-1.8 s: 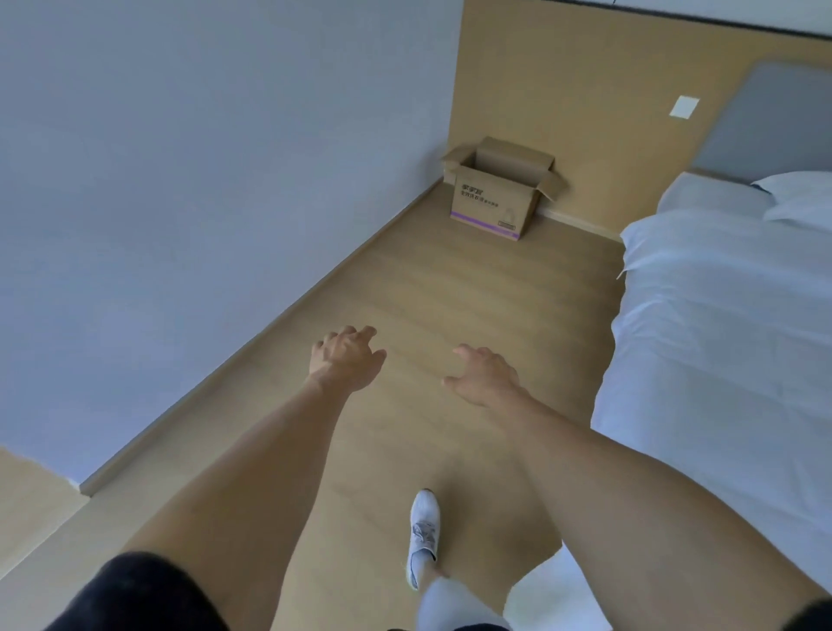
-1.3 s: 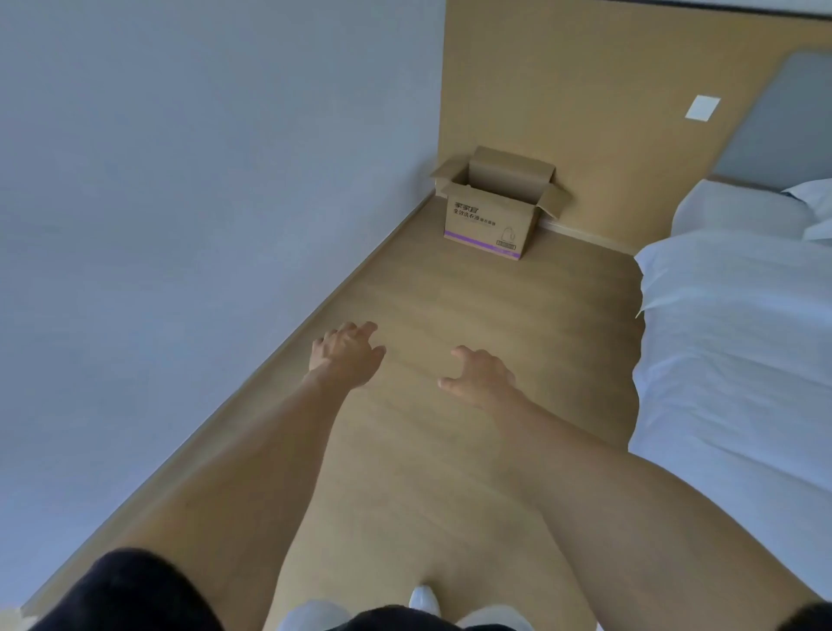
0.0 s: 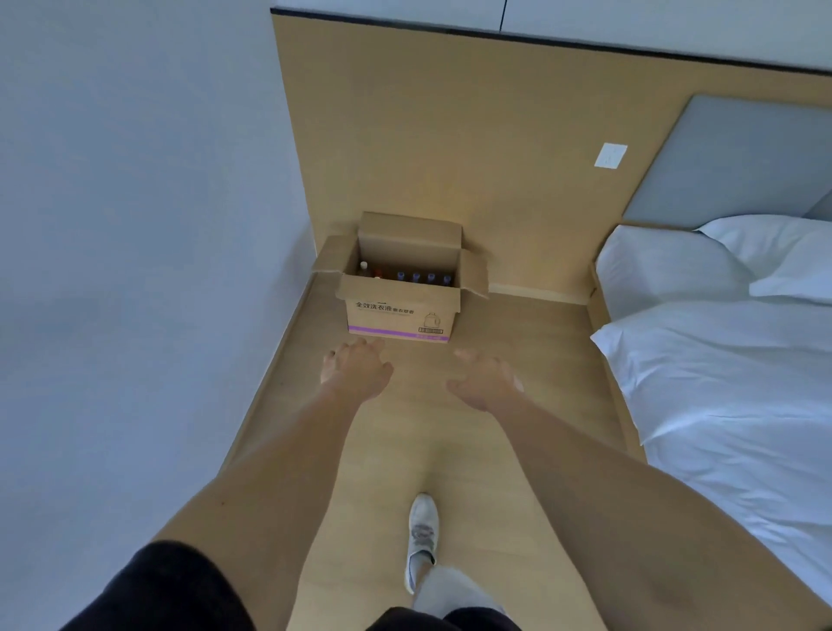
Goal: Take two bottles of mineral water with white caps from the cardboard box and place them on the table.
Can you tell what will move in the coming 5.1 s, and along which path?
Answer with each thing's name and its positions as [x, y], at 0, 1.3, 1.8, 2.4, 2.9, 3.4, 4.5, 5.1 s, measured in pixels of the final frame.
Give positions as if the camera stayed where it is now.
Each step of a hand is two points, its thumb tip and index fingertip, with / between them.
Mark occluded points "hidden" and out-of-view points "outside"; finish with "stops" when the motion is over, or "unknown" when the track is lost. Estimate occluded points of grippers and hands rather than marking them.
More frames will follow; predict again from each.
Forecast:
white-capped water bottle with red and white label: hidden hidden hidden hidden [376, 296] [376, 296] [395, 292] [400, 298]
white-capped water bottle with red and white label: hidden hidden [394, 302] [394, 302] [394, 302] [394, 302] [409, 298] [413, 301]
left hand: [386, 361]/[380, 346] [391, 199]/[389, 200] [392, 210]/[390, 212] [399, 240]/[395, 242] [401, 275]/[398, 276] [390, 286]/[386, 285] [394, 293]/[398, 290] [397, 300]/[398, 294]
right hand: [448, 380]/[456, 349] [417, 206]/[429, 203] [425, 218]/[435, 218] [429, 246]/[436, 248] [423, 278]/[432, 278] [407, 287]/[413, 287] [410, 299]/[410, 295] [413, 304]/[412, 296]

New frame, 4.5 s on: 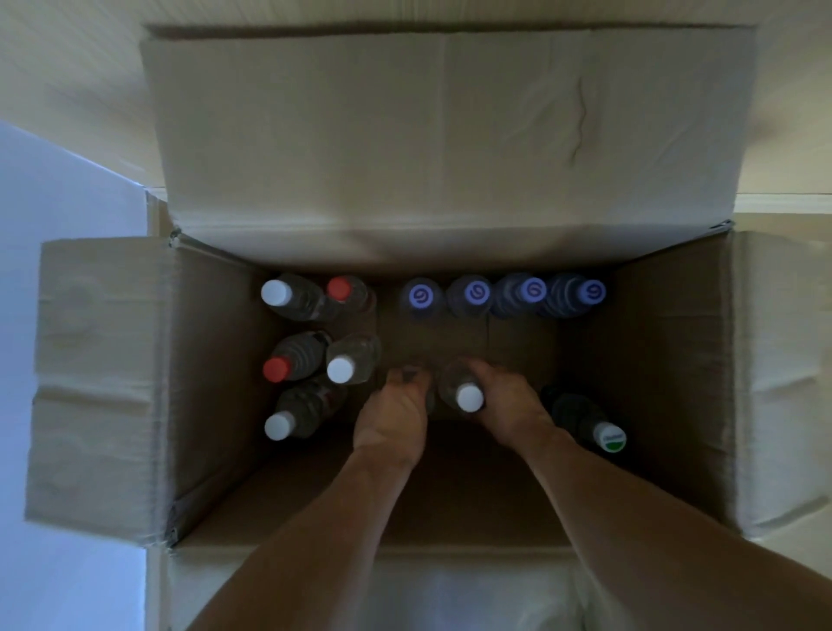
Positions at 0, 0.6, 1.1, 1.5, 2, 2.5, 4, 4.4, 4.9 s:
white-capped water bottle with red and white label: [413, 384] [429, 369] [439, 369] [537, 316] hidden hidden hidden hidden hidden
white-capped water bottle with red and white label: [462, 386] [472, 373] [511, 376] [735, 335] hidden hidden hidden hidden hidden
left hand: [411, 405]/[422, 363] [425, 394]/[421, 347] [436, 378]/[444, 336] [556, 84]/[514, 160] unknown
right hand: [467, 402]/[461, 357] [477, 399]/[467, 342] [516, 398]/[506, 330] [825, 168]/[656, 180] unknown

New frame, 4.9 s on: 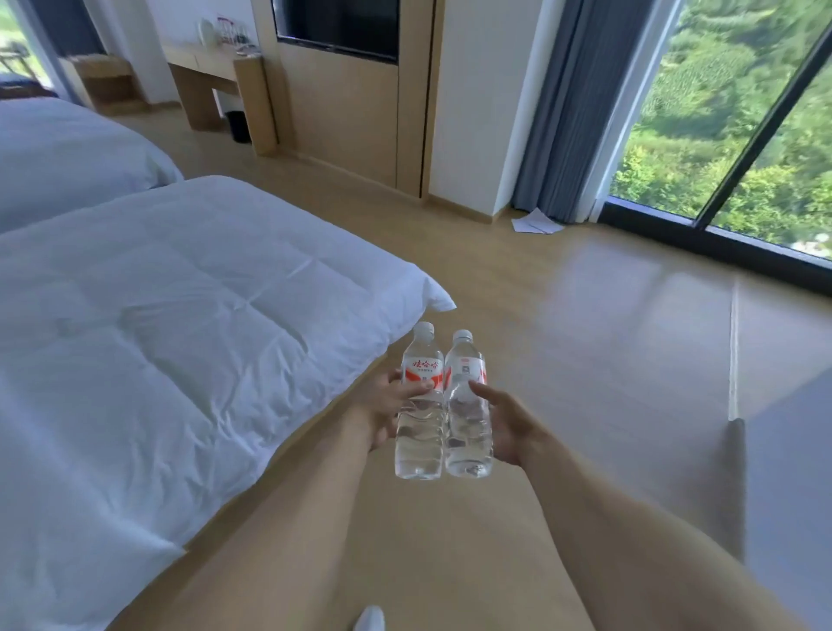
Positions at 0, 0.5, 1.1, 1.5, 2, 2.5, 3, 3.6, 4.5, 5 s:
white-capped water bottle with red and white label: [421, 405] [476, 327] [555, 261] [566, 239] [536, 194] [513, 170] [495, 148] [449, 131] [367, 110] [335, 98]
white-capped water bottle with red and white label: [467, 407] [512, 338] [591, 261] [599, 233] [560, 189] [532, 171] [509, 150] [460, 134] [378, 112] [344, 100]
left hand: [438, 388]/[433, 380] [491, 314]/[489, 313] [565, 245]/[566, 251] [572, 223]/[571, 228] [541, 182]/[538, 187] [516, 160]/[513, 165] [496, 139]/[493, 144] [450, 121]/[444, 126] [366, 102]/[363, 109] [333, 89]/[329, 93]
right hand: [459, 387]/[439, 396] [501, 312]/[486, 323] [587, 235]/[561, 251] [600, 210]/[574, 227] [557, 170]/[542, 192] [530, 156]/[520, 170] [507, 141]/[503, 151] [457, 124]/[454, 138] [374, 105]/[371, 114] [340, 92]/[338, 103]

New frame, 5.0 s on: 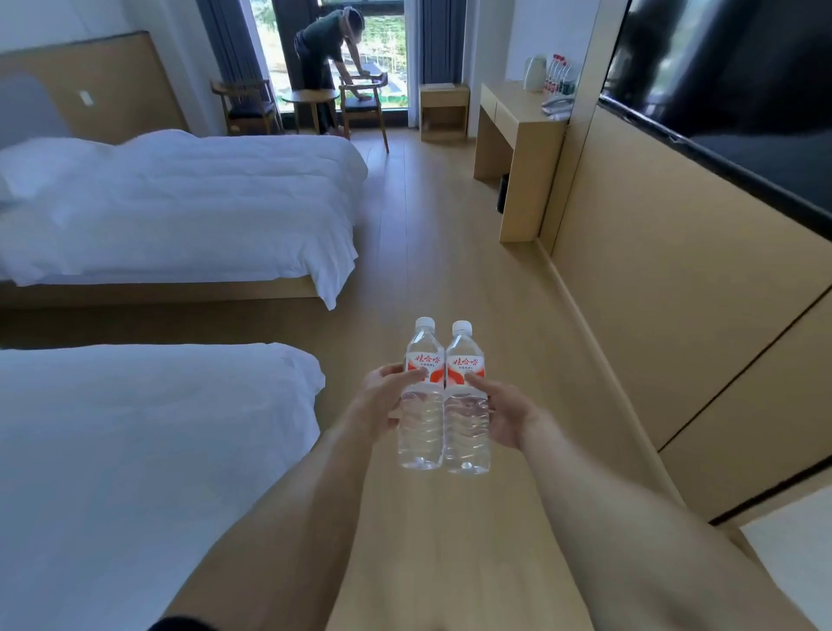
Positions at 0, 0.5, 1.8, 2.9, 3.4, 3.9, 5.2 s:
white-capped water bottle with red and white label: [422, 397] [443, 315] [424, 171] [425, 128] [432, 119] [451, 105] [476, 84]
white-capped water bottle with red and white label: [465, 401] [476, 318] [444, 174] [440, 130] [445, 120] [463, 105] [485, 84]
left hand: [429, 373]/[421, 369] [448, 298]/[443, 297] [427, 158]/[423, 163] [427, 119]/[425, 122] [435, 110]/[433, 113] [453, 96]/[451, 100] [479, 78]/[480, 79]
right hand: [460, 378]/[450, 393] [471, 299]/[467, 315] [441, 162]/[439, 174] [437, 119]/[438, 131] [444, 110]/[443, 120] [462, 95]/[461, 106] [485, 76]/[487, 85]

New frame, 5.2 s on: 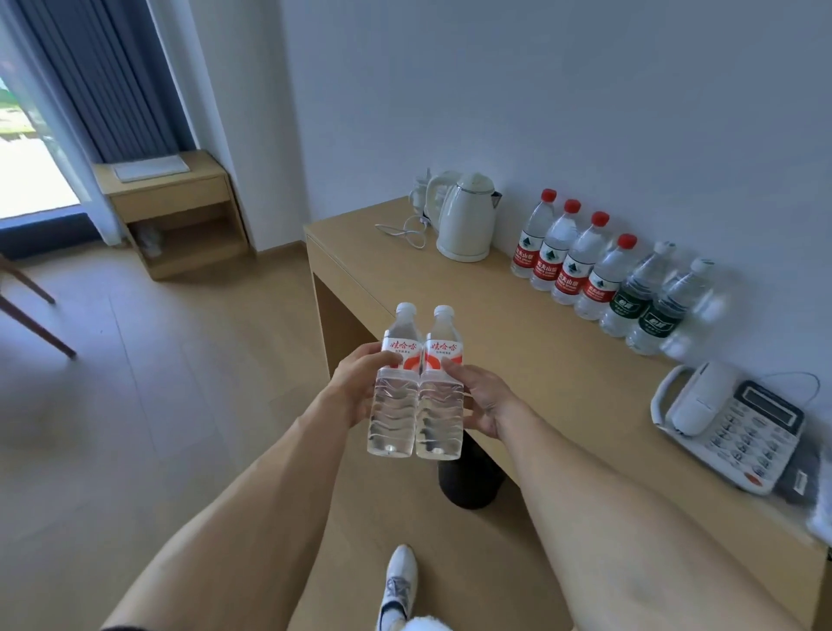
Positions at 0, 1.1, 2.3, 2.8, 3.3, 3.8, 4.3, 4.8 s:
white-capped water bottle with red and white label: [397, 384] [491, 250] [502, 242] [516, 240] stops
white-capped water bottle with red and white label: [441, 386] [517, 264] [525, 249] [535, 245] stops
left hand: [401, 363]/[396, 350] [490, 246]/[502, 236] [498, 240]/[514, 217] [514, 236]/[527, 213] [514, 235]/[528, 212] [513, 237]/[529, 213] [509, 227]/[519, 207] [492, 210]/[505, 190]
right hand: [437, 363]/[437, 374] [507, 263]/[526, 256] [521, 248]/[545, 233] [534, 249]/[558, 230] [537, 246]/[559, 230] [534, 244]/[557, 232] [536, 249]/[562, 231] [535, 249]/[566, 230]

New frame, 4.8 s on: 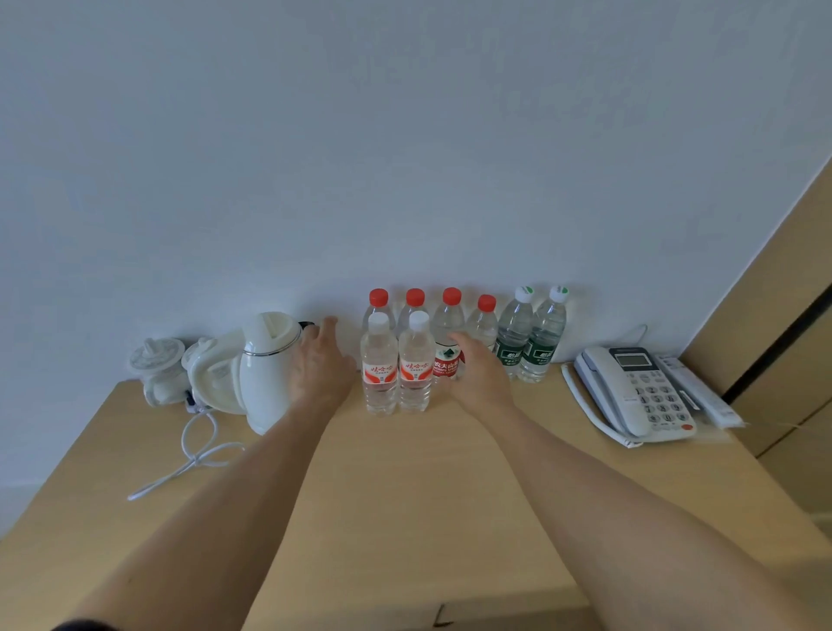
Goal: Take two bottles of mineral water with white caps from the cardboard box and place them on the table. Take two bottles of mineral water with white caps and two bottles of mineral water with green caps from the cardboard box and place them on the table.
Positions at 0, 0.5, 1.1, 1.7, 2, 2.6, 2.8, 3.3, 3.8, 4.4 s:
left hand: [341, 361]/[332, 323] [522, 353]/[502, 317] outside outside outside outside outside outside outside outside
right hand: [438, 377]/[448, 334] [581, 388]/[590, 357] outside unknown

